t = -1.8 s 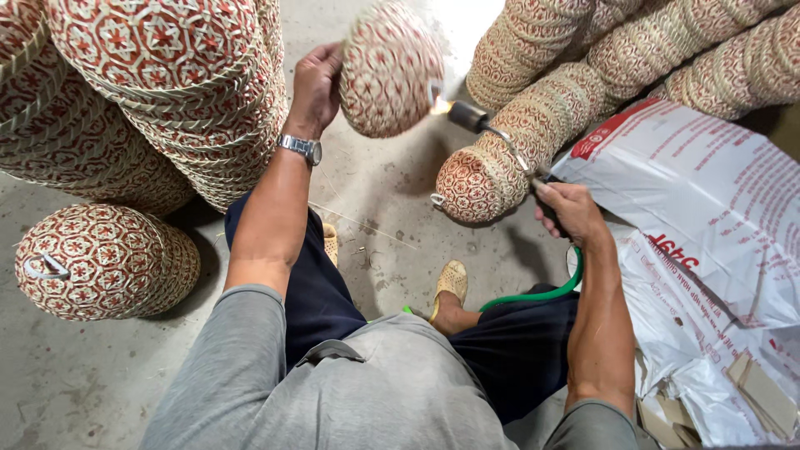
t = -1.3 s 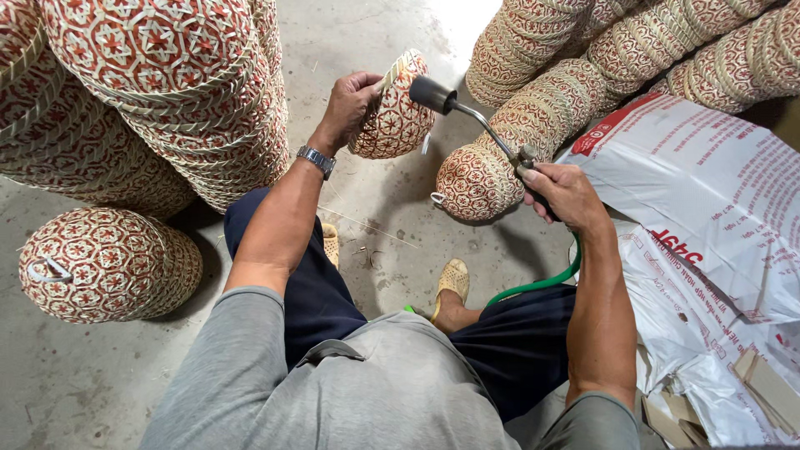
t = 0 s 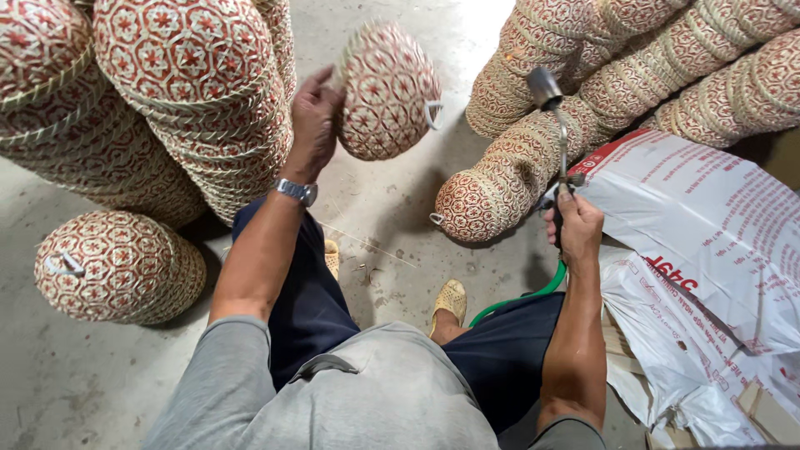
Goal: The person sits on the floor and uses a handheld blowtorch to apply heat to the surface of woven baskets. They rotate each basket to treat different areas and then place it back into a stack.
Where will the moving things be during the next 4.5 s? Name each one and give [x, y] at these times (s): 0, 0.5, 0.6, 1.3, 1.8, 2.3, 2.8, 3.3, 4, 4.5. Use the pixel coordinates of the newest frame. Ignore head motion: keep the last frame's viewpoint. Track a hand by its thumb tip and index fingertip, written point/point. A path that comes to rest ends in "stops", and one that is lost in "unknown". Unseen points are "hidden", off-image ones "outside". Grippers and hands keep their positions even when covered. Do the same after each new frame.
handheld gas blowtorch: [562, 156] [559, 139] [554, 147] [557, 199] [555, 200] [550, 188] [528, 165] [551, 198] [542, 183] [536, 183]
red-patterned woven dome basket: [385, 91] outside outside [75, 260] [72, 259] [39, 272] [39, 272] [39, 272] [40, 264] [64, 251]
left hand: [344, 84]/[335, 62] outside outside [40, 314]/[24, 301] [52, 273]/outside [225, 263]/[221, 261] [198, 269]/[189, 260] [145, 278]/[104, 269] [71, 245]/outside [85, 239]/[14, 229]
right hand: [563, 192]/[553, 204] [555, 187]/[549, 206] [554, 189]/[544, 204] [561, 210]/[549, 224] [554, 210]/[547, 229] [553, 208]/[548, 225] [535, 214]/[531, 219] [543, 206]/[530, 216] [542, 210]/[536, 216] [535, 214]/[531, 229]

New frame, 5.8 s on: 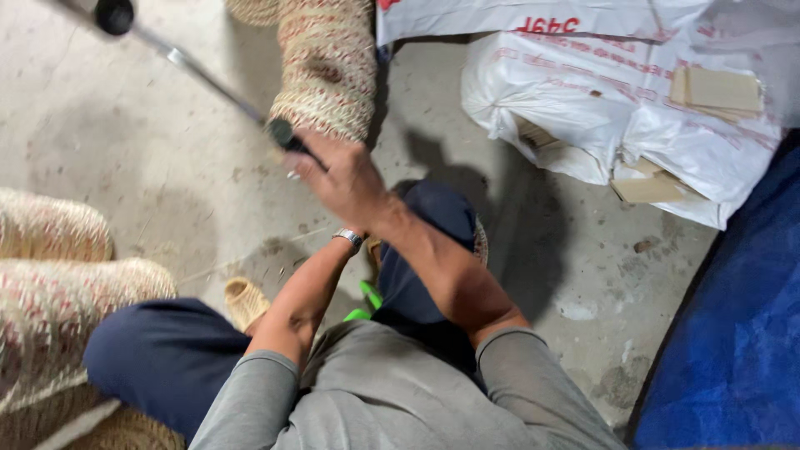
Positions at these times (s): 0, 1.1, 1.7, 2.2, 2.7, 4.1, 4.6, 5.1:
handheld gas blowtorch: [219, 87] [217, 94] [393, 131] hidden hidden [145, 186] [111, 184] [202, 143]
red-patterned woven dome basket: [478, 243] [419, 153] [197, 149] [64, 231] [118, 188] [89, 154] [100, 152] [76, 161]
left hand: [386, 206]/[390, 193] [386, 187]/[385, 174] [195, 204]/[173, 177] [39, 266]/[17, 235] [57, 223]/[49, 216] [61, 247]/[32, 224] [67, 239]/[51, 221] [45, 244]/[28, 226]
right hand: [288, 160]/[290, 134] [305, 175]/[307, 141] [392, 160]/[397, 170] unknown

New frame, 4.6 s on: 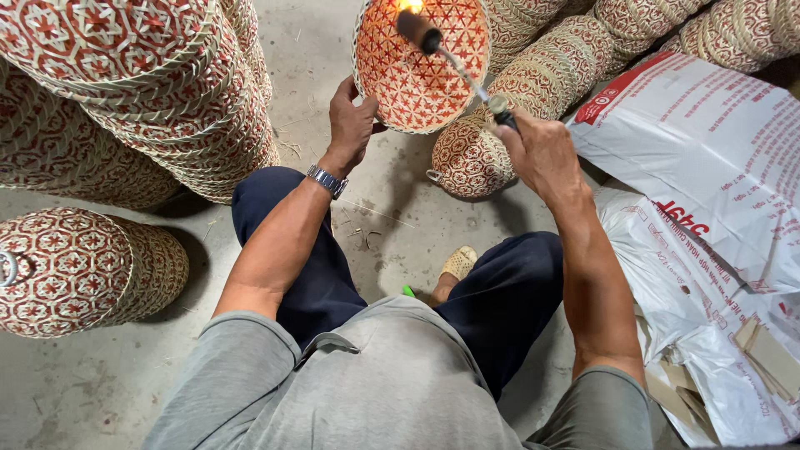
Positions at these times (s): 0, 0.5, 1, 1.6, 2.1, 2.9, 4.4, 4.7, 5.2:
handheld gas blowtorch: [471, 82] [549, 106] [500, 66] [519, 74] [542, 85] [510, 137] [582, 81] [547, 87] [539, 100]
red-patterned woven dome basket: [421, 60] [406, 53] [419, 63] [414, 66] [415, 60] [386, 42] [487, 137] [480, 151] [447, 116]
left hand: [377, 89]/[369, 71] [366, 81]/[360, 63] [375, 92]/[366, 71] [367, 92]/[353, 60] [363, 88]/[354, 61] [350, 77]/[342, 56] [405, 167]/[393, 144] [432, 114]/[413, 75] [390, 97]/[391, 105]
right hand: [496, 130]/[513, 133] [564, 157]/[570, 169] [527, 115]/[537, 118] [549, 124]/[556, 131] [561, 133]/[570, 154] [535, 176]/[540, 186] [560, 127]/[583, 144] [544, 143]/[565, 149] [549, 156]/[561, 172]

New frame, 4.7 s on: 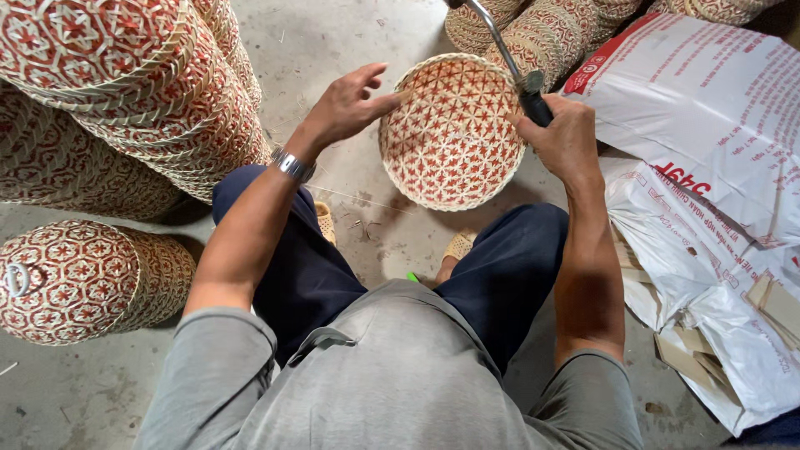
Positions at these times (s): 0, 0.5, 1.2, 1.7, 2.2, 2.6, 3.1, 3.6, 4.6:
handheld gas blowtorch: [510, 60] [503, 74] [451, 122] [475, 139] [499, 112] [502, 115] [508, 114] [495, 114] [484, 134]
red-patterned woven dome basket: [452, 131] [421, 101] [401, 58] [372, 41] [375, 44] [384, 52] [388, 72] [392, 99] [369, 96]
left hand: [400, 98]/[380, 64] [362, 88]/[365, 96] [346, 81]/[344, 68] [327, 74]/[313, 60] [325, 73]/[320, 60] [328, 70]/[315, 59] [331, 69]/[322, 65] [343, 74]/[344, 68] [368, 83]/[359, 62]
right hand: [514, 116]/[536, 120] [517, 128]/[533, 143] [477, 157]/[497, 159] [497, 177]/[512, 174] [511, 158]/[531, 167] [524, 157]/[539, 166] [530, 158]/[545, 174] [519, 157]/[533, 177] [514, 174]/[527, 196]

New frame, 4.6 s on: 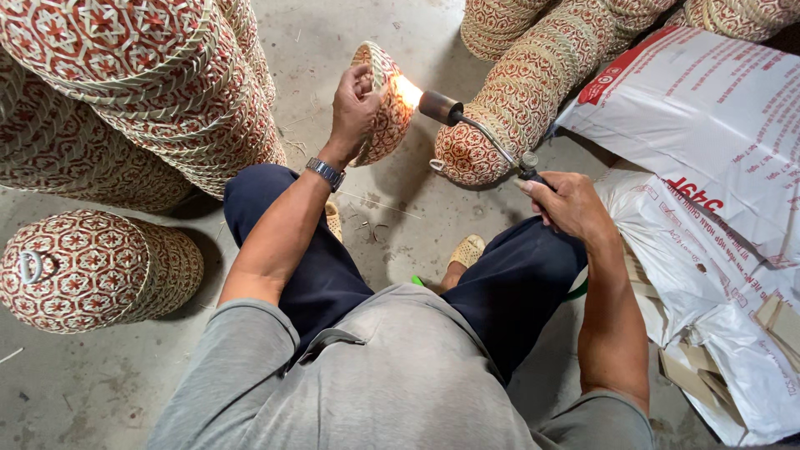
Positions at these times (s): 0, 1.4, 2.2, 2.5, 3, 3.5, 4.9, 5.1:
handheld gas blowtorch: [495, 144] [534, 123] [530, 127] [504, 138] [518, 135] [482, 143] [487, 113] [476, 134]
red-patterned woven dome basket: [380, 103] [383, 63] [379, 50] [367, 57] [366, 49] [362, 53] [390, 61] [383, 58]
left hand: [380, 90]/[371, 68] [307, 51]/[331, 44] [300, 45]/[327, 33] [301, 54]/[324, 39] [292, 54]/[320, 34] [305, 52]/[319, 42] [350, 54]/[362, 58] [346, 55]/[356, 56]
right hand: [524, 185]/[536, 208] [562, 171]/[568, 198] [560, 175]/[563, 198] [542, 182]/[549, 205] [539, 178]/[544, 200] [520, 184]/[532, 202] [518, 157]/[534, 176] [514, 167]/[529, 180]

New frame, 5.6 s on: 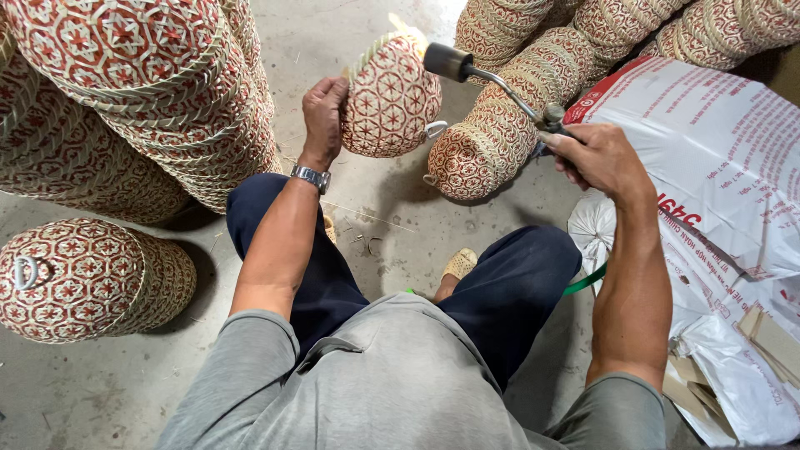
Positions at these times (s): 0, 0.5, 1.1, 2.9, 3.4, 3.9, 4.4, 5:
handheld gas blowtorch: [512, 96] [498, 152] [506, 141] hidden hidden [534, 76] [590, 67] [597, 81]
red-patterned woven dome basket: [390, 96] [371, 67] [363, 71] [51, 261] [66, 252] [39, 277] [72, 260] [72, 260]
left hand: [341, 78]/[352, 87] [318, 64]/[332, 57] [311, 76]/[323, 73] [92, 256]/outside [6, 232]/[22, 244] [25, 249]/outside [289, 160]/[278, 147] [486, 184]/[496, 149]
right hand: [547, 136]/[559, 162] [531, 183]/[542, 205] [534, 176]/[543, 195] [577, 148]/[587, 170] [580, 147]/[592, 172] [575, 127]/[585, 152] [583, 90]/[582, 101] [590, 99]/[592, 103]

